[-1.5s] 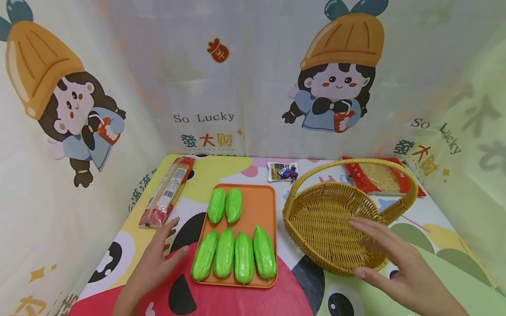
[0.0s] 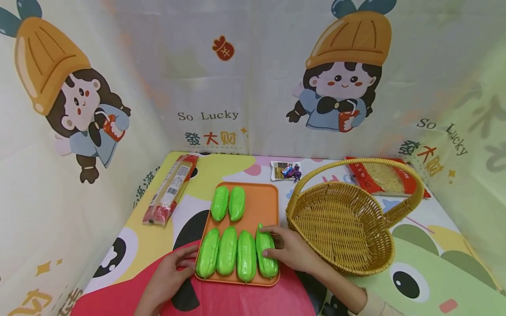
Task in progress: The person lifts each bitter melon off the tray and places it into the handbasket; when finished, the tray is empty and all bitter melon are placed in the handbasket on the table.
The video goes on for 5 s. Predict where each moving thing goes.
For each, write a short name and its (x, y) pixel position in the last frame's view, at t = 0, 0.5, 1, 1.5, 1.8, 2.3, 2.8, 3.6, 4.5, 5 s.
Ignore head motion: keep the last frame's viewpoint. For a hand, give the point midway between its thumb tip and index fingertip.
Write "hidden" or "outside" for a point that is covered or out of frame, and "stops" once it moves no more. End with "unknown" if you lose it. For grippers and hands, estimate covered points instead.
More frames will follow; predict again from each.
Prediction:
green bitter melon: (266, 253) (267, 253) (280, 245) (324, 222) (324, 216) (314, 223) stops
right hand: (260, 244) (261, 244) (276, 237) (325, 213) (325, 208) (313, 215) (310, 217) (314, 212) (246, 247) (240, 249)

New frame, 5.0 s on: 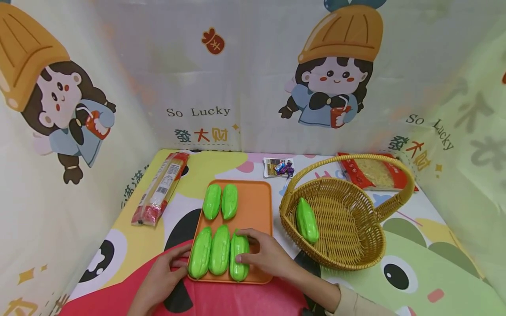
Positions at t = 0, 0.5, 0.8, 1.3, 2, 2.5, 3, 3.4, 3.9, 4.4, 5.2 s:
green bitter melon: (239, 255) (239, 256) (243, 254) (269, 244) (329, 222) (331, 224) (328, 226) (328, 226) (325, 220) stops
right hand: (234, 248) (235, 248) (241, 246) (272, 238) (333, 215) (330, 217) (325, 220) (325, 220) (324, 213) (277, 217) (240, 234)

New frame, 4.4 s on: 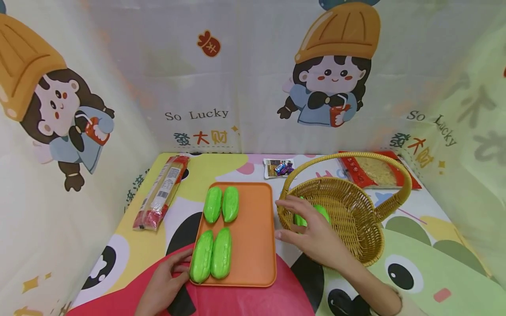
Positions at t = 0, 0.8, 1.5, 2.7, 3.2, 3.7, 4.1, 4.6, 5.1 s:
green bitter melon: (221, 254) (221, 254) (221, 254) (260, 239) (308, 228) (339, 221) (343, 221) (342, 227) (341, 229)
right hand: (276, 219) (240, 237) (217, 245) (260, 231) (311, 222) (341, 213) (344, 214) (340, 219) (339, 223)

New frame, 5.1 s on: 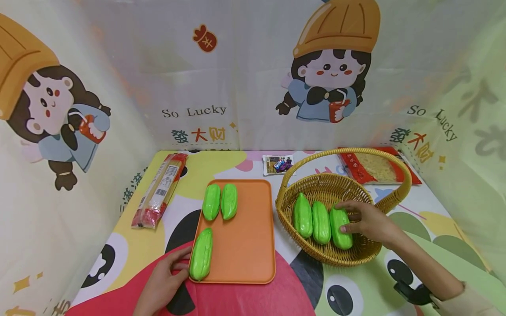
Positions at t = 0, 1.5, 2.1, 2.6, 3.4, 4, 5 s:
green bitter melon: (201, 255) (201, 255) (201, 255) (201, 255) (202, 256) (210, 260) (310, 223)
right hand: (338, 221) (317, 222) (221, 249) (197, 245) (196, 249) (206, 251) (313, 215)

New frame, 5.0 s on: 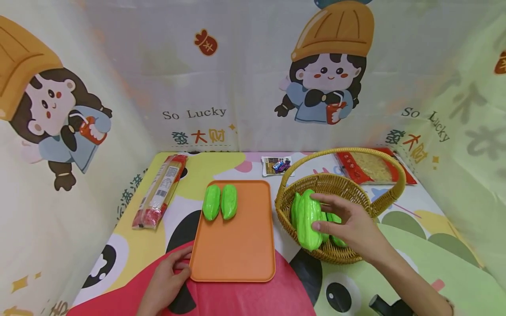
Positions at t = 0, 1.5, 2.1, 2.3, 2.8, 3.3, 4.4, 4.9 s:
green bitter melon: (229, 202) (229, 202) (229, 202) (229, 202) (229, 202) (229, 202) (225, 203) (218, 207)
right hand: (312, 212) (314, 209) (298, 217) (267, 221) (231, 202) (225, 191) (220, 195) (213, 199)

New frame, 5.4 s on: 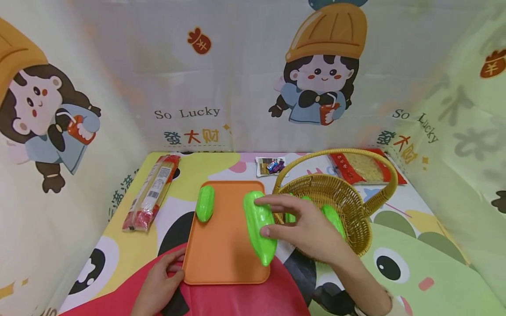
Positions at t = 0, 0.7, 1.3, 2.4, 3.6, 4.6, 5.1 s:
green bitter melon: (260, 227) (339, 220) (331, 221) stops
right hand: (259, 218) (341, 212) (333, 214) (329, 212) (307, 211) (205, 192) (200, 198)

